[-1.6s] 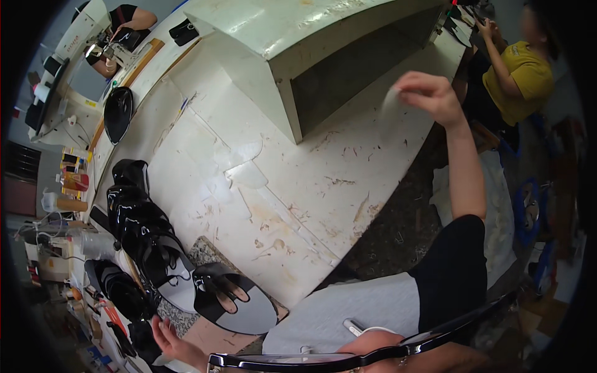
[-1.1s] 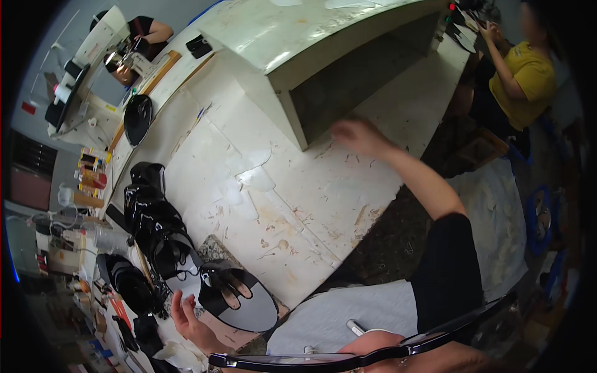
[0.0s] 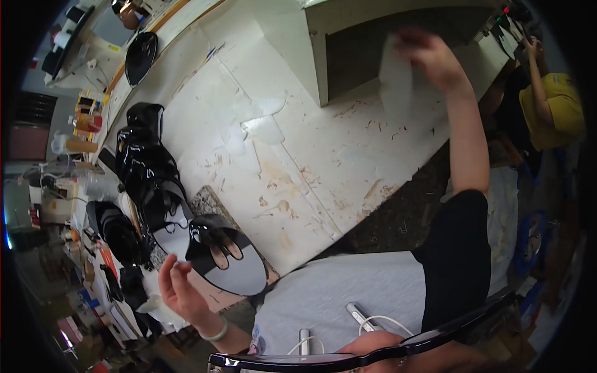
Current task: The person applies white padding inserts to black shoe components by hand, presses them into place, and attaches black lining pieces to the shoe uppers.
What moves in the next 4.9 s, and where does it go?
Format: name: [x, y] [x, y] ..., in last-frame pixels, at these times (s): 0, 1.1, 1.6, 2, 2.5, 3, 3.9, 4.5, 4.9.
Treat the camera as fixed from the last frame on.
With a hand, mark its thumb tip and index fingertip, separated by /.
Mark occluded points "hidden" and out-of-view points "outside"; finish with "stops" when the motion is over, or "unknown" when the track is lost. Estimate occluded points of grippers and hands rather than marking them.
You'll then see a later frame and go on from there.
black shoe upper with grey toe lining: [226, 256] [226, 256] [230, 254] [164, 233] [156, 256] stops
black shoe upper with grey toe lining: [121, 240] [121, 240] [121, 240] [121, 240] [121, 240] [121, 240] [134, 264] [172, 285] [162, 291]
white padding insert: hidden hidden hidden hidden [302, 261] [206, 252] [248, 234] [225, 266] [182, 294]
white padding insert: [396, 82] [350, 213] stops
left hand: [175, 269]/[171, 255] [190, 283]/[177, 278] [217, 269]/[210, 264] [147, 247]/[145, 240] [236, 257]/[237, 236] [190, 275]/[179, 258] [101, 290]/[102, 283] [205, 291]/[204, 293] [171, 299]/[182, 293]
right hand: [398, 52]/[390, 37] [312, 30]/[312, 19] [328, 26]/[328, 16] [362, 7]/[361, 0] [321, 247]/[318, 241] [207, 246]/[204, 243] [252, 234]/[240, 216] [225, 267]/[214, 244] [182, 298]/[170, 277]

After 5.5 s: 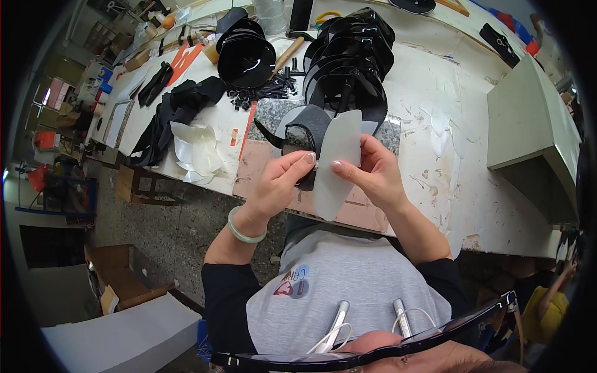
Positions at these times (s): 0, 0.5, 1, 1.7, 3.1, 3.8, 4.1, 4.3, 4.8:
black shoe upper with grey toe lining: [303, 138] [303, 147] [287, 156] [280, 155] [267, 167] [293, 97] [350, 135] [391, 141] [399, 186]
white padding insert: [337, 165] [330, 186] [310, 196] [297, 176] [283, 183] hidden hidden hidden hidden
left hand: [309, 158]/[324, 161] [315, 191]/[316, 194] [299, 195]/[305, 187] [278, 176]/[287, 167] [278, 181]/[280, 167] [279, 213]/[275, 190] [325, 188]/[309, 155] [346, 170]/[343, 140] [352, 193]/[360, 167]
right hand: [337, 166]/[337, 139] [334, 175]/[335, 163] [308, 180]/[314, 155] [311, 192]/[326, 196] [290, 181]/[299, 176] [336, 130]/[319, 111] [393, 137]/[376, 119] [431, 125]/[424, 98] [431, 140]/[432, 112]

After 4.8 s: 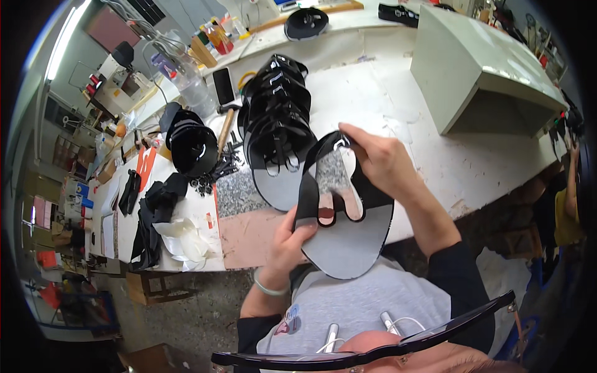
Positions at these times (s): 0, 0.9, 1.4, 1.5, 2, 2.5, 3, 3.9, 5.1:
black shoe upper with grey toe lining: [343, 205] [286, 198] [279, 188] stops
black shoe upper with grey toe lining: [194, 149] [194, 149] [194, 149] [194, 149] [178, 141] [235, 190] [246, 230] [246, 231] [240, 253]
white padding insert: [430, 213] [430, 213] [452, 173] [439, 173] [428, 192] [421, 206] [385, 213] [290, 234] [284, 264]
left hand: [314, 228]/[313, 202] [244, 170]/[242, 155] [214, 164]/[206, 160] [217, 164]/[206, 157] [147, 142]/[147, 135] [166, 151]/[170, 140] [285, 258]/[275, 240] [266, 247]/[270, 237] [282, 277]/[279, 268]
right hand: [358, 149]/[345, 126] [438, 234]/[437, 200] [461, 189]/[459, 175] [450, 187]/[447, 173] [435, 201]/[434, 188] [427, 200]/[421, 193] [389, 210]/[378, 193] [291, 229]/[283, 210] [273, 260]/[264, 233]

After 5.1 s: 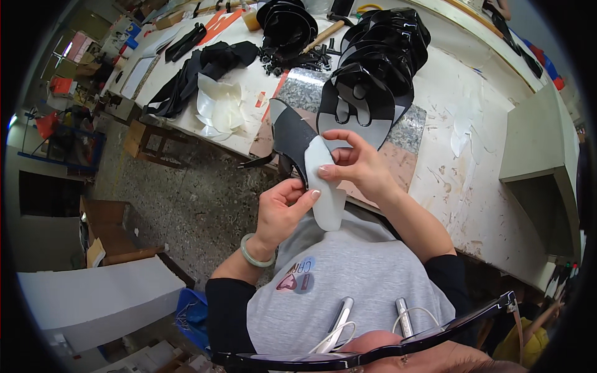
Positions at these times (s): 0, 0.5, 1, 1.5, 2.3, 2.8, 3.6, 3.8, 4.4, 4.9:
black shoe upper with grey toe lining: [295, 142] [273, 155] [268, 154] [261, 148] [274, 138] [290, 134] [303, 127] [307, 123] [293, 126] [297, 121]
white padding insert: [324, 183] [281, 171] [274, 165] [266, 157] [277, 146] [295, 142] [321, 137] [327, 135] [319, 123] [307, 124]
left hand: [315, 194]/[316, 184] [267, 174]/[265, 159] [257, 170]/[257, 157] [269, 166]/[256, 144] [277, 155]/[278, 146] [295, 143]/[298, 136] [318, 137]/[319, 128] [320, 133]/[319, 125] [317, 121]/[325, 123] [303, 120]/[308, 119]
right hand: [320, 171]/[324, 140] [293, 191]/[311, 187] [286, 183]/[308, 175] [280, 178]/[290, 162] [289, 178]/[303, 154] [316, 160]/[329, 152] [338, 159]/[349, 158] [341, 150]/[351, 148] [337, 154]/[350, 155] [328, 143]/[329, 143]

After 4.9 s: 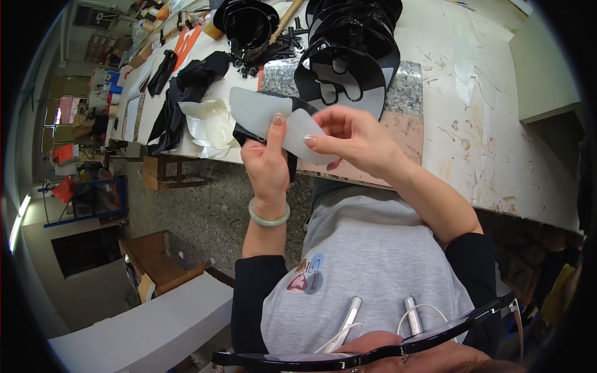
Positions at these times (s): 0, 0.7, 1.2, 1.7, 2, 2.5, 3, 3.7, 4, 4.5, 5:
black shoe upper with grey toe lining: [271, 126] [271, 152] [245, 164] [239, 135] [256, 124] [281, 116] [303, 113] [317, 147] [322, 184] [324, 197] [329, 215]
white padding insert: [283, 125] [274, 159] [258, 169] [248, 140] [265, 129] [296, 137] [310, 147] [309, 170] [322, 185] [325, 200] [332, 222]
left hand: [278, 121]/[284, 118] [276, 157]/[276, 152] [254, 163]/[249, 154] [245, 136]/[245, 129] [256, 123]/[254, 114] [283, 137]/[281, 127] [295, 143]/[291, 134] [292, 163]/[292, 152] [312, 175]/[311, 167] [312, 188]/[319, 179] [324, 206]/[326, 208]
right hand: [308, 140]/[313, 137] [293, 158]/[301, 155] [266, 165]/[277, 160] [261, 141]/[288, 127] [274, 128]/[287, 129] [301, 129]/[300, 118] [309, 132]/[303, 117] [372, 136]/[368, 126] [350, 173]/[344, 148] [336, 171]/[341, 172] [344, 202]/[350, 199]

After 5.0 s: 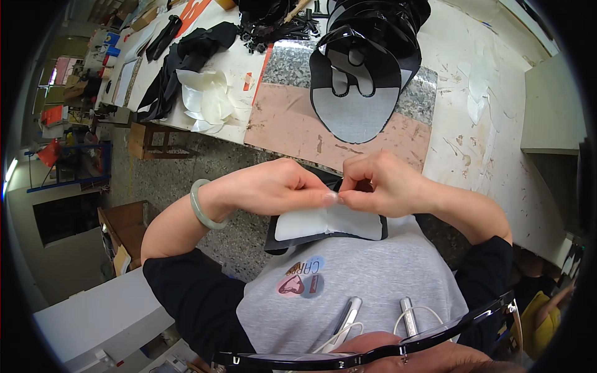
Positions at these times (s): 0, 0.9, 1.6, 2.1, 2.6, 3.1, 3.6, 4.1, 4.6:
black shoe upper with grey toe lining: [326, 213] [319, 142] [314, 79] [338, 63] [359, 148] [402, 131] [444, 73] [440, 103] [455, 116]
white padding insert: [328, 220] [317, 162] [302, 104] hidden hidden hidden hidden hidden hidden
left hand: [323, 202]/[323, 205] [297, 138]/[302, 111] [324, 104]/[333, 87] [266, 58]/[267, 36] [362, 82]/[369, 67] [353, 42]/[407, 75] [434, 113]/[449, 91] [424, 131]/[431, 111] [424, 123]/[442, 110]
right hand: [344, 201]/[350, 198] [330, 142]/[334, 136] [414, 42]/[390, 41] [415, 80]/[420, 68] [396, 93]/[399, 65] [457, 98]/[470, 90] [469, 127]/[475, 112] [455, 134]/[451, 128] [462, 149]/[465, 132]

